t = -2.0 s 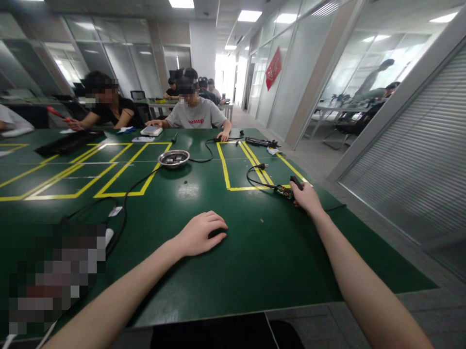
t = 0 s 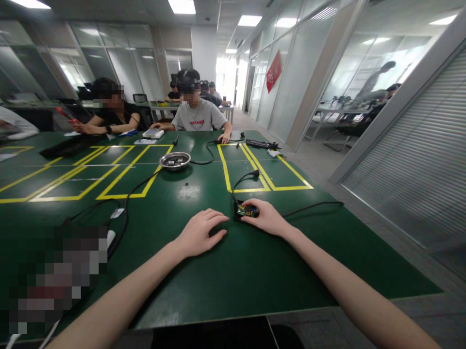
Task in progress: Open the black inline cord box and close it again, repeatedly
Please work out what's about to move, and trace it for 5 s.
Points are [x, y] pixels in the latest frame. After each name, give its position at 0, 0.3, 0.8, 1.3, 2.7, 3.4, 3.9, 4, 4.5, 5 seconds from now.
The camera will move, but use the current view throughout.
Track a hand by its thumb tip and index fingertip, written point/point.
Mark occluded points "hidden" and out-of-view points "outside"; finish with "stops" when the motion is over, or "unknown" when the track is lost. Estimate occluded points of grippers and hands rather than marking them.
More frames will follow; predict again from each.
black power cord with inline circuit board: [246, 210] [233, 231] [235, 221] [226, 223] [224, 217] [225, 220] [225, 232] [225, 232] [225, 232] [226, 227]
black cord box lid: [240, 207] [223, 226] [230, 208] [224, 207] stops
black cord box base: [243, 216] [233, 235] [235, 236] [235, 239] [227, 233] [227, 233] [227, 233] [227, 233] [226, 235] [228, 230]
left hand: [225, 231]/[231, 223] [228, 241]/[228, 229] [226, 244]/[229, 219] [222, 232]/[222, 214] [208, 214]/[211, 212] [211, 222]/[205, 225] [212, 235]/[206, 237] [212, 234]/[206, 237] [209, 232]/[207, 237] [214, 226]/[209, 232]
right hand: [241, 218]/[240, 208] [230, 240]/[225, 230] [244, 221]/[245, 218] [234, 224]/[235, 226] [233, 216]/[230, 216] [245, 215]/[235, 215] [241, 227]/[236, 230] [240, 228]/[235, 230] [237, 226]/[239, 230] [236, 219]/[242, 227]

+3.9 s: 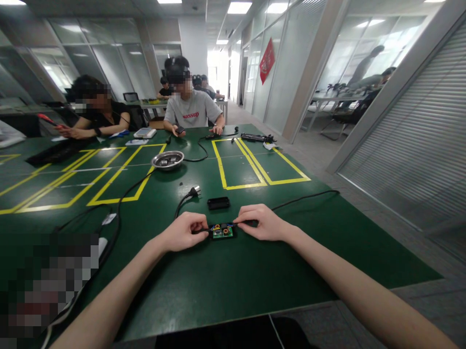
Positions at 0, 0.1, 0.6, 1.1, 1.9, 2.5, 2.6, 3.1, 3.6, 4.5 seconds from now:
black power cord with inline circuit board: [222, 231] [222, 231] [222, 231] [223, 225] [223, 219] [224, 217] [223, 217] [223, 220] stops
black cord box lid: [218, 203] [218, 203] [218, 203] [218, 203] [218, 203] [218, 203] [218, 203] [221, 206] [223, 209] [224, 218]
black cord box base: [223, 236] [223, 236] [222, 235] [224, 229] [223, 223] [224, 221] [223, 221] [223, 223] stops
left hand: [208, 234]/[203, 237] [209, 234]/[203, 237] [206, 232]/[204, 237] [210, 226]/[206, 232] [210, 219]/[213, 222] [206, 220]/[214, 220] [207, 221]/[214, 220] [217, 228]/[218, 201] [215, 228]/[219, 199] [218, 224]/[221, 218]
right hand: [238, 224]/[233, 228] [238, 226]/[233, 228] [234, 224]/[237, 228] [233, 217]/[239, 224] [232, 210]/[236, 217] [231, 209]/[237, 214] [232, 208]/[232, 205] [232, 210]/[229, 210] [232, 212]/[226, 202] [234, 223]/[229, 217]

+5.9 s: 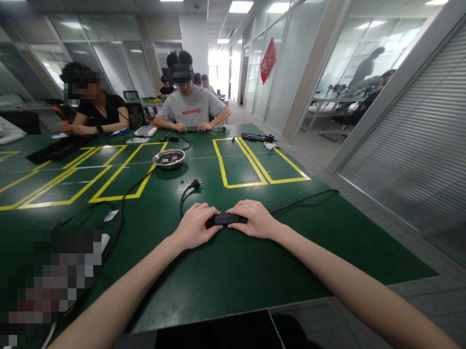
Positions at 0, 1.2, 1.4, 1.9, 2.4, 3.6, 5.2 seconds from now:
black power cord with inline circuit board: [226, 221] [225, 217] [225, 218] [223, 226] [282, 172] [291, 179] [294, 179]
black cord box lid: [226, 218] [225, 214] [225, 215] [223, 222] [282, 170] [291, 177] [285, 175]
black cord box base: [226, 224] [225, 221] [225, 222] [223, 229] [282, 175] [290, 182] [284, 181]
left hand: [220, 226]/[220, 219] [222, 223]/[221, 211] [221, 222]/[221, 215] [224, 225]/[223, 223] [223, 229]/[232, 217] [223, 230]/[231, 223] [222, 232]/[229, 226]
right hand: [227, 226]/[225, 217] [228, 222]/[226, 213] [228, 224]/[224, 213] [227, 234]/[215, 221] [275, 173]/[278, 167] [283, 181]/[289, 176] [286, 180]/[290, 177]

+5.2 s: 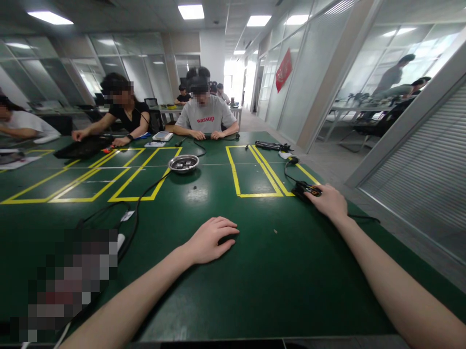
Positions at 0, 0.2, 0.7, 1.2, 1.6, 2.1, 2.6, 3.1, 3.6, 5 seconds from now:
black power cord with inline circuit board: [312, 191] [309, 193] [264, 217] [250, 248] [254, 224] [244, 230] [232, 237] [230, 231] [229, 230] [232, 241]
black cord box lid: [301, 186] [301, 187] [255, 207] [232, 244] [229, 218] [230, 218] [232, 222] [229, 216] stops
black cord box base: [301, 193] [296, 194] [254, 222] [247, 278] [236, 253] [233, 255] [233, 256] [230, 251] stops
left hand: [234, 242]/[241, 236] [233, 242]/[241, 237] [234, 241]/[243, 227] [241, 276]/[234, 248] [227, 246]/[224, 228] [228, 259]/[228, 223] [230, 256]/[234, 225] [226, 245]/[231, 224] [219, 225]/[214, 228] [218, 229]/[201, 239]
right hand: [304, 191]/[308, 189] [300, 193]/[304, 190] [256, 227]/[254, 215] [253, 260]/[237, 243] [259, 229]/[256, 224] [253, 229]/[248, 230] [240, 236]/[237, 235] [237, 235]/[235, 232] [241, 234]/[239, 233] [252, 228]/[271, 239]

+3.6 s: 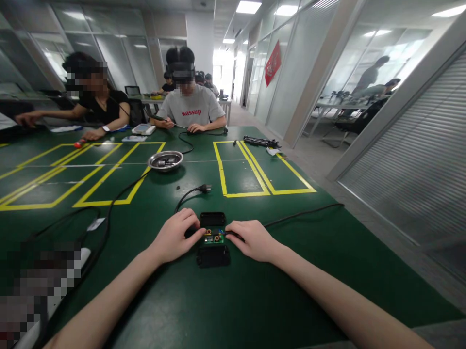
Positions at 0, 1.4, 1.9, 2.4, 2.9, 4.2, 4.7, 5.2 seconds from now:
black power cord with inline circuit board: [213, 237] [215, 250] [214, 248] [215, 241] [216, 243] [216, 243] [216, 243] [219, 245]
black cord box lid: [213, 219] [213, 219] [213, 219] [213, 219] [213, 219] [215, 227] [217, 237] [219, 238]
black cord box base: [214, 257] [214, 257] [214, 252] [216, 245] [216, 246] stops
left hand: [204, 229]/[199, 232] [203, 232]/[184, 245] [203, 233]/[188, 248] [203, 227]/[194, 243] [200, 215]/[194, 231] [199, 224]/[207, 221] [208, 230]/[212, 227] [213, 234]/[212, 234]
right hand: [227, 237]/[226, 235] [239, 231]/[257, 241] [229, 236]/[236, 246] [229, 228]/[237, 239] [229, 225]/[228, 231] [226, 230]/[220, 224] [230, 245]/[225, 238] [224, 251]/[219, 241]

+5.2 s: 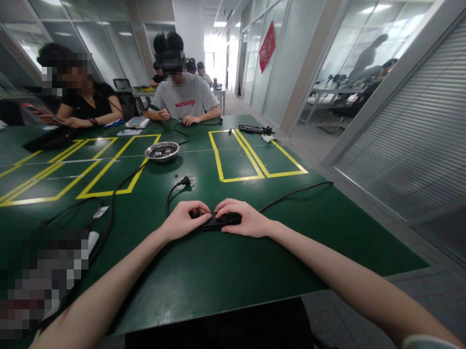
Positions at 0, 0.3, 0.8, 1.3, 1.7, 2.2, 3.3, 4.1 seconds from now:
black power cord with inline circuit board: [216, 224] [218, 224] [218, 219] [216, 218] [217, 220] [214, 219] [218, 220] [289, 171]
black cord box lid: [216, 219] [218, 220] [218, 215] [216, 215] [217, 217] [214, 215] [218, 217] [289, 168]
black cord box base: [216, 227] [218, 227] [218, 222] [216, 221] [217, 223] [216, 223] [218, 224] [289, 174]
left hand: [211, 216]/[210, 217] [209, 217]/[209, 220] [215, 227]/[218, 210] [215, 223]/[218, 213] [218, 225]/[219, 211] [218, 222]/[209, 223] [217, 221]/[208, 222] [214, 222]/[221, 218]
right hand: [222, 230]/[217, 222] [221, 233]/[213, 221] [221, 226]/[215, 214] [221, 221]/[215, 212] [222, 224]/[217, 215] [227, 220]/[216, 214] [222, 230]/[208, 213] [284, 173]/[289, 165]

